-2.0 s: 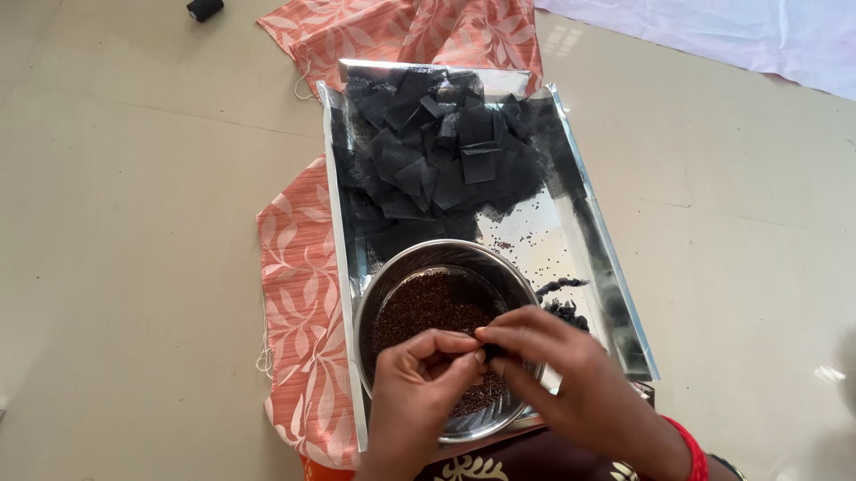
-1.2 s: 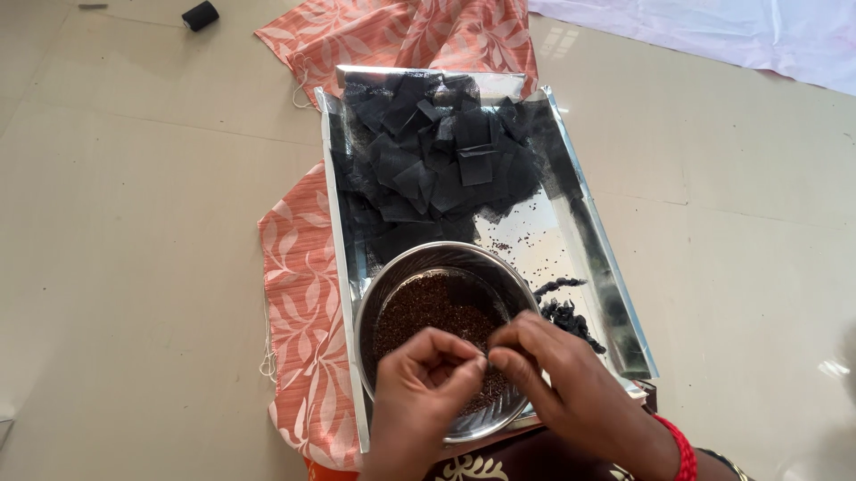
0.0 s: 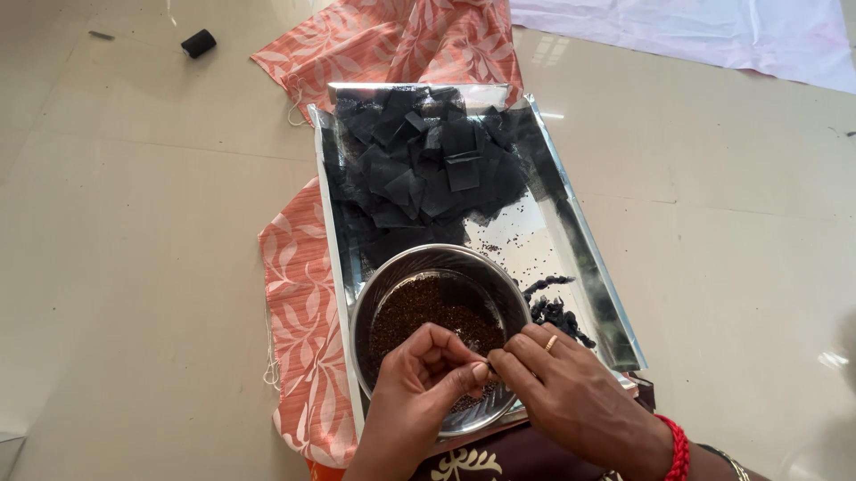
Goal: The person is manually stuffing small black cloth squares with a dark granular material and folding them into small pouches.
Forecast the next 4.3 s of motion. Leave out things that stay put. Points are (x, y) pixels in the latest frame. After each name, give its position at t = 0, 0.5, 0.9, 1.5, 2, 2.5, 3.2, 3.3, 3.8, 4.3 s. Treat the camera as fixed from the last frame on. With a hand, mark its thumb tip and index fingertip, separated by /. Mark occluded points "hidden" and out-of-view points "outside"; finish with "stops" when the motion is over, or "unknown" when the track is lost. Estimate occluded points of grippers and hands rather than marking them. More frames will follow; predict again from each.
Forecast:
small black cloth pouch: (488, 366) (475, 361) (488, 392) (465, 389) (500, 388) hidden hidden hidden hidden hidden
black cloth square: hidden hidden hidden hidden hidden hidden (475, 265) (476, 263) (467, 290) (428, 324)
left hand: (480, 368)/(467, 366) (467, 371)/(452, 360) (481, 398)/(464, 386) (464, 395)/(447, 377) (495, 406)/(487, 388) (445, 359)/(449, 348) (439, 363)/(445, 349) (442, 364)/(444, 348) (437, 327)/(415, 291) (396, 308)/(404, 306)
right hand: (510, 390)/(493, 353) (480, 390)/(480, 339) (497, 410)/(505, 396) (492, 421)/(471, 368) (505, 395)/(527, 413) (507, 309)/(505, 289) (487, 284)/(477, 264) (484, 286)/(478, 258) (490, 282)/(481, 272) (454, 348)/(442, 303)

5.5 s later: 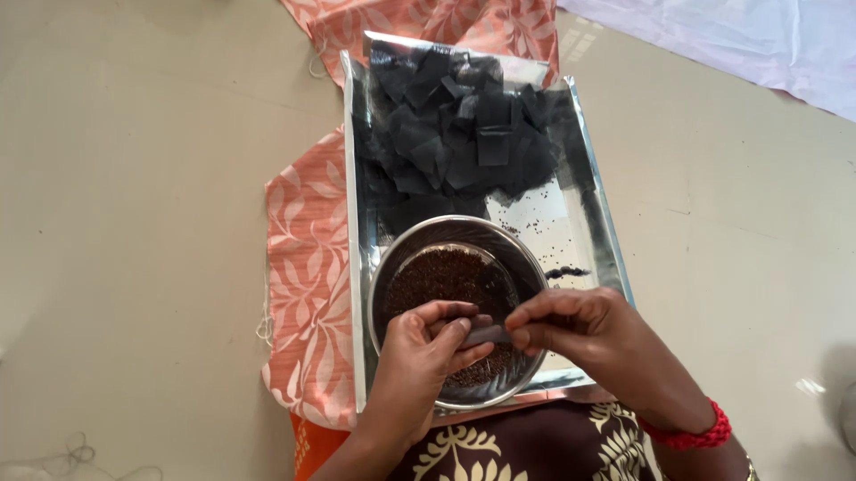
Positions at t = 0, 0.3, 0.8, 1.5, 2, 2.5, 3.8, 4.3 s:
black cloth square: (487, 333) (488, 337) (486, 337) (477, 327) (476, 335) (487, 331) (486, 332) (505, 336)
left hand: (466, 316)/(477, 311) (475, 322)/(492, 318) (474, 322)/(492, 321) (458, 312)/(473, 308) (467, 321)/(480, 317) (472, 316)/(483, 313) (473, 345)/(476, 333) (480, 358)/(486, 337)
right hand: (521, 334)/(510, 327) (512, 329)/(495, 316) (512, 333)/(490, 314) (515, 368)/(496, 350) (503, 343)/(493, 321) (510, 344)/(503, 314) (498, 342)/(497, 329) (496, 341)/(495, 327)

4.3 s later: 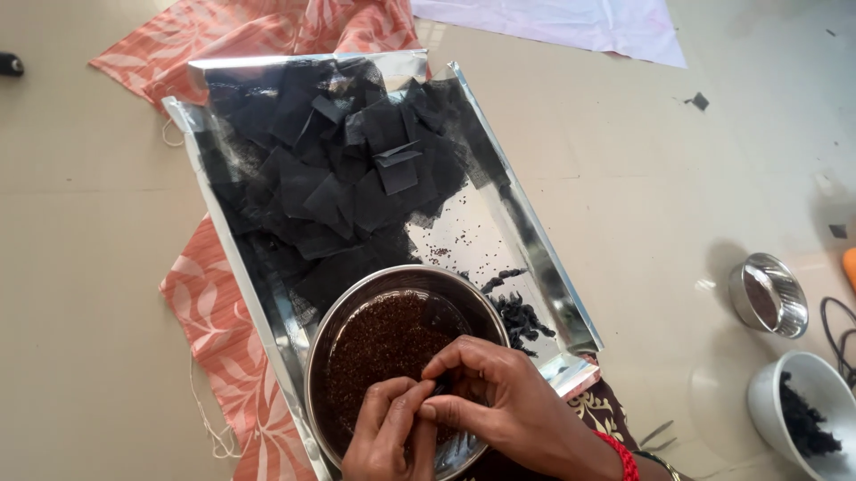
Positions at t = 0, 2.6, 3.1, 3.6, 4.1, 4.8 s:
black cloth square: (443, 385) hidden hidden (424, 413) (433, 400) (445, 403)
left hand: (426, 410)/(426, 386) (402, 411)/(405, 402) (427, 420)/(420, 415) (412, 421)/(405, 414) (421, 406)/(405, 383) (443, 415)/(430, 404)
right hand: (431, 406)/(427, 386) (458, 419)/(426, 369) (452, 401)/(469, 423) (453, 431)/(461, 416) (475, 397)/(455, 348) (456, 402)/(474, 429)

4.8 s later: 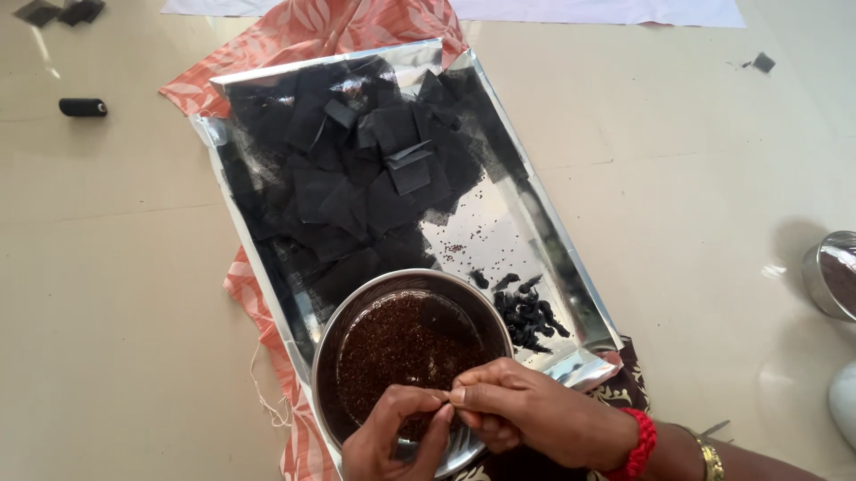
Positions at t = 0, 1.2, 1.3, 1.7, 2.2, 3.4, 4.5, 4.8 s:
black cloth square: hidden hidden hidden (336, 266) (385, 344) (419, 396) stops
left hand: (448, 410)/(434, 400) (459, 427)/(453, 410) (466, 434)/(461, 419) (463, 423)/(456, 411) (372, 377)/(362, 346) (408, 389)/(420, 370) stops
right hand: (457, 397)/(477, 424) (504, 276)/(504, 254) (444, 270)/(438, 251) (345, 262)/(346, 246) (420, 331)/(414, 329) (433, 398)/(419, 386) (443, 390)/(427, 378) (445, 405)/(431, 388)

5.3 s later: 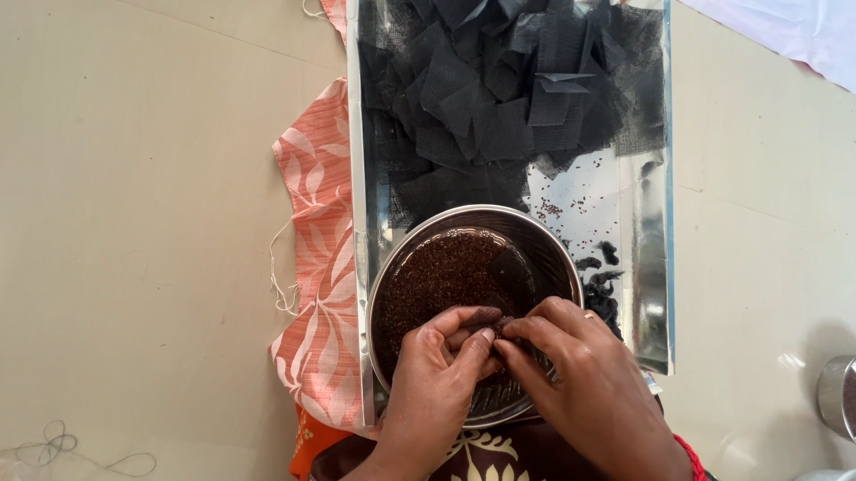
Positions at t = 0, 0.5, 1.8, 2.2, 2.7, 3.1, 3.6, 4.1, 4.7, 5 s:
black cloth square: (495, 334) (498, 337) (499, 332) (498, 324) (495, 322) (496, 323) (490, 323) (480, 312) (483, 329) (478, 328)
left hand: (491, 330)/(504, 320) (489, 328)/(504, 316) (481, 319)/(496, 308) (477, 318)/(490, 305) (484, 326)/(496, 311) (486, 325)/(497, 312) (469, 311)/(480, 298) (464, 312)/(470, 300) (456, 321)/(459, 319) (460, 323)/(458, 323)
right hand: (510, 351)/(512, 332) (531, 336)/(529, 328) (556, 332)/(557, 329) (760, 267)/(763, 265) (526, 331)/(520, 312) (521, 331)/(515, 315) (484, 369)/(511, 320) (504, 345)/(501, 330) (502, 364)/(497, 335) (508, 348)/(503, 335)

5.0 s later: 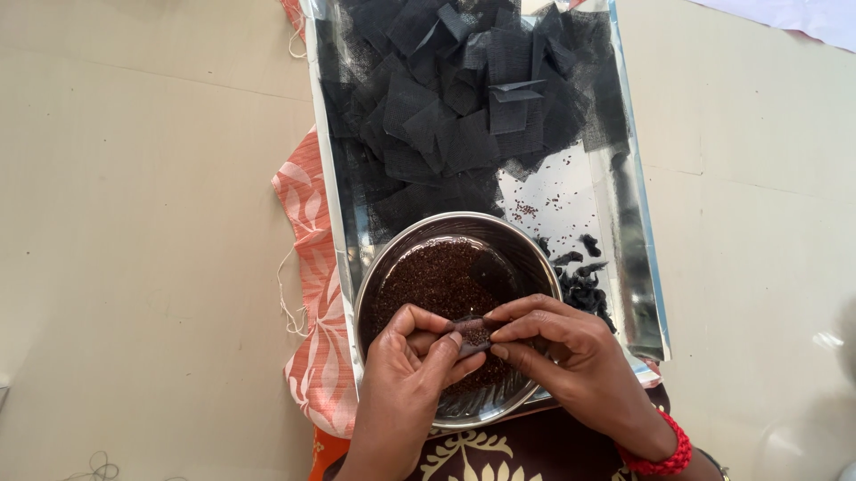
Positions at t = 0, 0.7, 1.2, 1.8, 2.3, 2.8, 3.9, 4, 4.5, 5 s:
black cloth square: (473, 335) (478, 340) (483, 338) (483, 331) (483, 333) (481, 336) (493, 343) (498, 340) (504, 350) (509, 353)
left hand: (455, 333)/(454, 332) (467, 337)/(465, 334) (467, 338)/(474, 330) (462, 335)/(473, 327) (468, 344)/(470, 340) (469, 344)/(468, 338) (492, 352)/(484, 335) (491, 352)/(484, 322) (495, 352)/(495, 341) (499, 357)/(499, 342)
right hand: (505, 353)/(499, 340) (507, 353)/(499, 344) (508, 349)/(500, 340) (512, 335)/(508, 324) (511, 340)/(506, 326) (502, 348)/(495, 334) (508, 350)/(498, 334) (516, 342)/(506, 326) (517, 355)/(508, 339) (521, 354)/(509, 342)

